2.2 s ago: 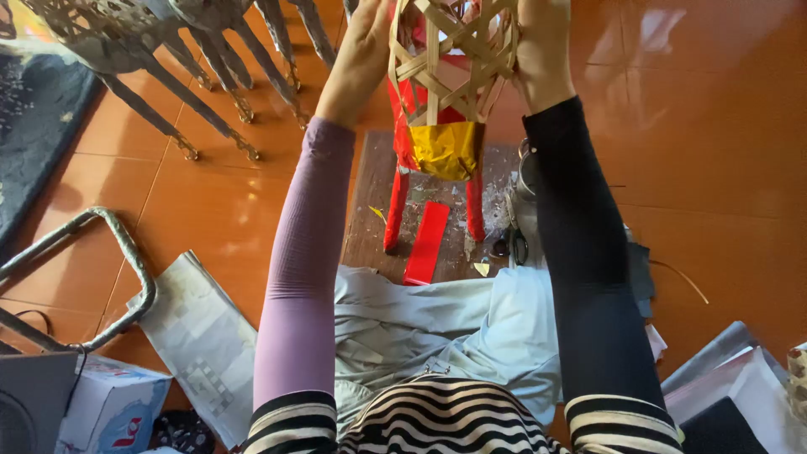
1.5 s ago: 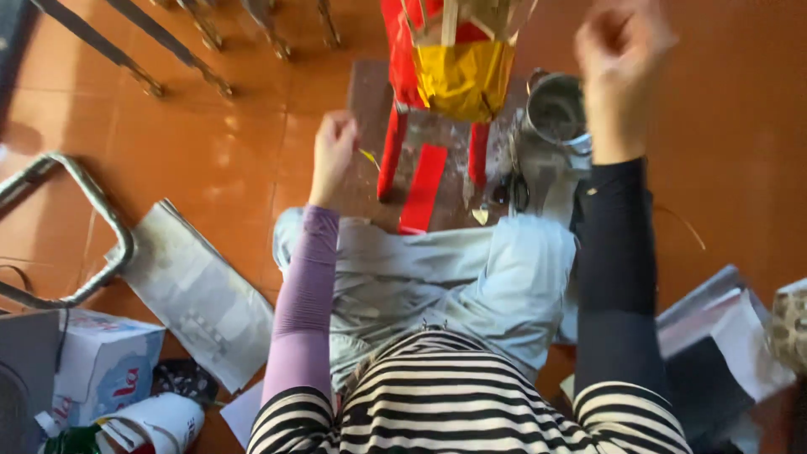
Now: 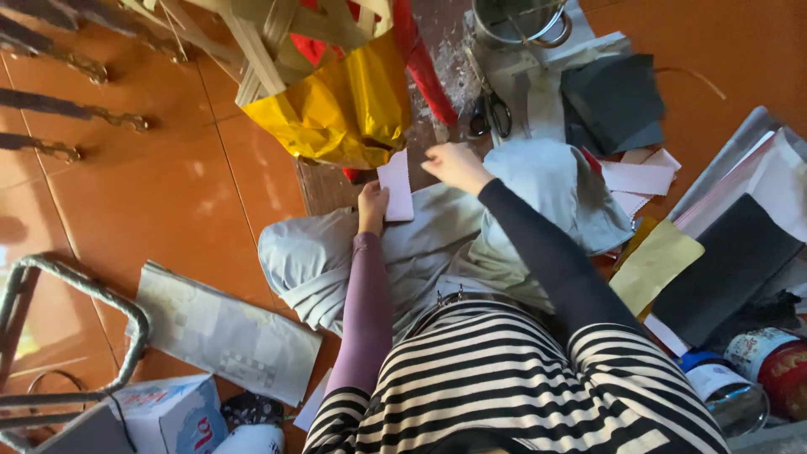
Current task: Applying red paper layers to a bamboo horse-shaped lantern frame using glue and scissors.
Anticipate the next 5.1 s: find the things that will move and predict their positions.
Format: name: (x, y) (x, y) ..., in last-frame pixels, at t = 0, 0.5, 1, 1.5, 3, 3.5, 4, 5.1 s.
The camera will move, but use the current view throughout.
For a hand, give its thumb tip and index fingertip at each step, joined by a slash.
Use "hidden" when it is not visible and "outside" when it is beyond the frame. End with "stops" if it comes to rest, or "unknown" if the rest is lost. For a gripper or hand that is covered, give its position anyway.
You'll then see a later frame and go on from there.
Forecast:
thin glue brush: (520, 33) (533, 21) (509, 151) (363, 149) (369, 134) (496, 81) (522, 45) (522, 45)
red and white paper strip: (396, 187) (402, 184) (374, 162) (364, 170) (364, 158) (361, 167) (355, 260) hidden
left hand: (391, 184)/(387, 178) (387, 184)/(378, 180) (391, 187)/(390, 181) (397, 187)/(399, 182) (385, 178)/(395, 174) (388, 177)/(399, 169) (374, 187)/(377, 154) (150, 35)/outside
right hand: (426, 151)/(434, 138) (530, 46)/(527, 37) (543, 171)/(529, 166) (408, 153)/(404, 150) (398, 158)/(391, 145) (517, 135)/(517, 123) (432, 148)/(400, 178) outside

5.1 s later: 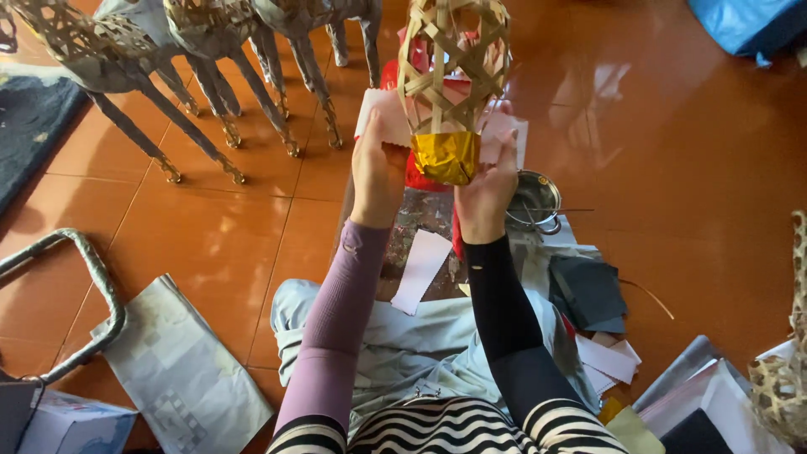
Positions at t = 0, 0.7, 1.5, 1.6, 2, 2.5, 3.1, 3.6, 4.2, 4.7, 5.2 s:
red paper and bamboo horse lantern: (444, 95) (457, 96) (449, 103) (452, 107) (453, 109) (454, 114) (444, 123) (452, 139) (436, 173) stops
thin glue brush: (532, 212) (532, 212) hidden hidden hidden hidden hidden hidden hidden (527, 221) (528, 261)
red and white paper strip: (422, 122) (457, 93) (484, 106) (485, 107) (470, 97) (450, 92) (447, 94) (453, 108) (354, 181) (295, 224) hidden
left hand: (376, 113)/(398, 95) (408, 86)/(415, 65) (454, 96)/(395, 37) (457, 98)/(398, 37) (456, 102)/(401, 42) (455, 105)/(398, 45) (407, 90)/(364, 41) (415, 93)/(410, 81) (336, 164)/(332, 170) (412, 299)/(410, 293) (397, 289)/(403, 285)
right hand: (510, 135)/(495, 106) (521, 115)/(518, 82) (520, 125)/(535, 80) (511, 113)/(532, 78) (484, 100)/(532, 50) (493, 92)/(507, 49) (498, 90)/(499, 59) (502, 109)/(515, 104) (528, 201)/(531, 202) (527, 237)/(527, 231) (536, 286)/(529, 278)

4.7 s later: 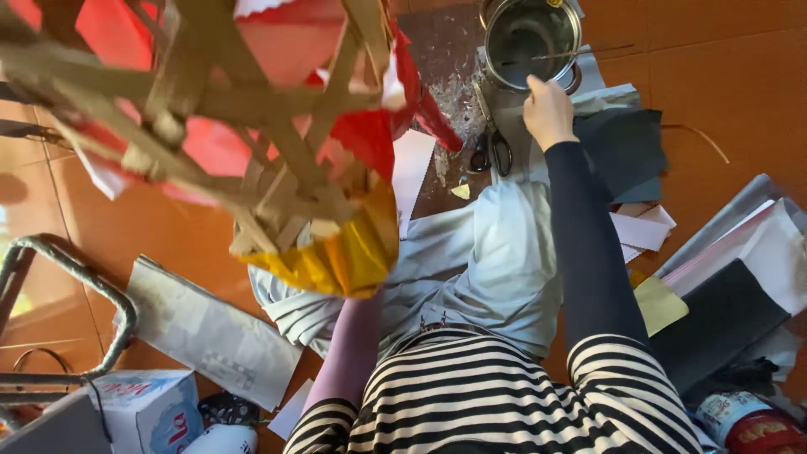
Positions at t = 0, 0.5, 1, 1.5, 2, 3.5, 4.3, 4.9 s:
thin glue brush: (530, 76) (528, 159) (385, 166) (394, 207) (416, 241) (506, 153) (568, 197) (568, 197)
red and white paper strip: (410, 177) (402, 176) (396, 175) (397, 173) (400, 175) (382, 149) (430, 218) (355, 150)
left hand: (392, 201)/(389, 192) (373, 185)/(379, 177) (396, 196)/(395, 194) (410, 201)/(416, 195) (405, 191)/(412, 187) (396, 175)/(393, 172) (387, 210)/(405, 178) (292, 100)/(336, 60)
right hand: (529, 94)/(529, 83) (541, 184)/(532, 173) (427, 178)/(417, 169) (438, 237)/(426, 221) (452, 267)/(448, 254) (526, 198)/(527, 182) (476, 134)/(426, 127) (487, 63)/(407, 21)

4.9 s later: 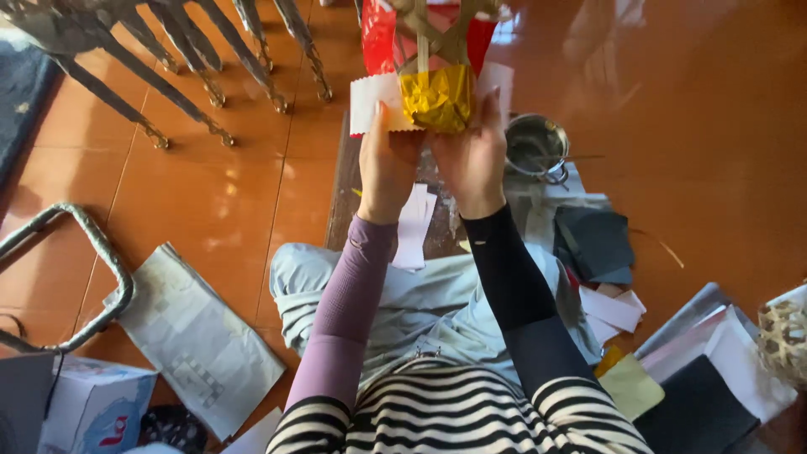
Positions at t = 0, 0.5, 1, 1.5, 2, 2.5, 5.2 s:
red paper and bamboo horse lantern: (431, 50) (422, 45) (421, 59) (422, 62) (425, 72) (429, 62) (427, 94)
red and white paper strip: (422, 101) (420, 83) (431, 78) (417, 73) (419, 74) (417, 68) (424, 84)
left hand: (381, 106)/(409, 92) (371, 93)/(399, 79) (435, 78)/(357, 28) (439, 86)/(351, 24) (431, 92)/(428, 72) (432, 75)/(367, 25) (404, 148)/(406, 134)
right hand: (494, 93)/(454, 68) (486, 73)/(441, 54) (466, 90)/(445, 95) (461, 101)/(459, 51) (439, 73)/outside (443, 69)/(471, 4) (483, 73)/(486, 75)

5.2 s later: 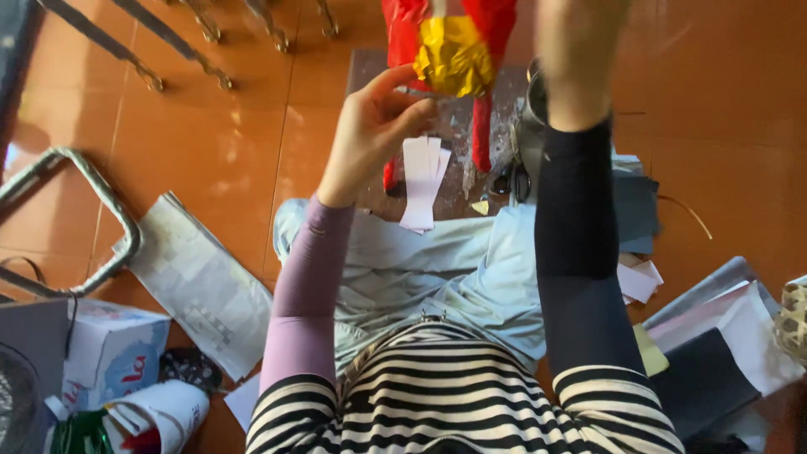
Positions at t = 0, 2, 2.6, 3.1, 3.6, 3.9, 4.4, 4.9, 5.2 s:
red paper and bamboo horse lantern: (450, 32) (380, 116) (397, 115) (393, 120) (360, 41) stops
thin glue brush: (581, 122) (581, 122) (581, 122) (581, 122) (581, 122) (567, 117) (547, 110) (534, 117) (531, 116)
left hand: (418, 104)/(421, 84) (413, 192)/(410, 172) (368, 172)/(365, 162) (363, 178)/(362, 162) (362, 232)/(360, 218) (425, 248)/(423, 243) (412, 213)/(392, 204) (406, 215)/(403, 207) (406, 210)/(407, 196)

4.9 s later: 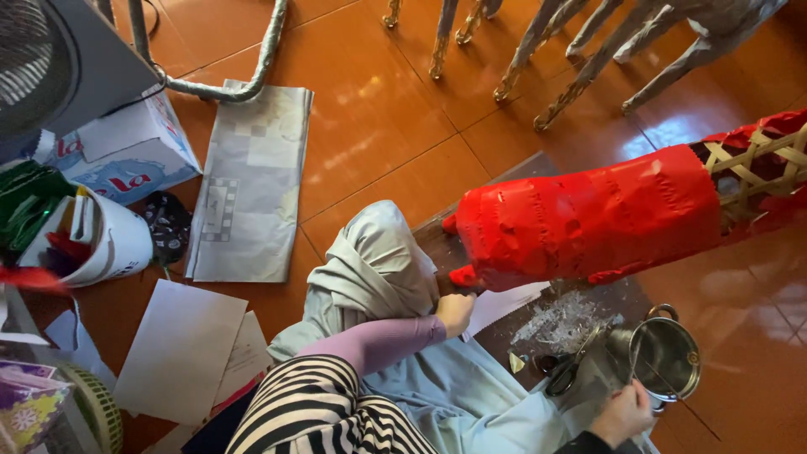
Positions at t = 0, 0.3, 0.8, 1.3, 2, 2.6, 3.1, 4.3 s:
thin glue brush: (633, 366) (637, 365) (645, 371) (535, 331) (499, 370) (491, 380) (523, 318) hidden
red and white paper strip: (502, 305) (505, 300) (505, 314) (500, 330) (512, 320) (510, 323) (506, 324) (500, 324)
left hand: (465, 310)/(468, 302) (469, 308)/(480, 299) (479, 325)/(485, 324) (468, 342)/(472, 340) (466, 332)/(474, 339) (468, 334)/(475, 341) (462, 335)/(468, 338) (473, 327)/(480, 336)
right hand: (627, 385)/(630, 377) (615, 393)/(616, 387) (609, 405)/(612, 393) (526, 361)/(526, 344) (487, 424)/(492, 404) (478, 446)/(490, 413) (499, 352)/(511, 331) (587, 386)/(577, 378)

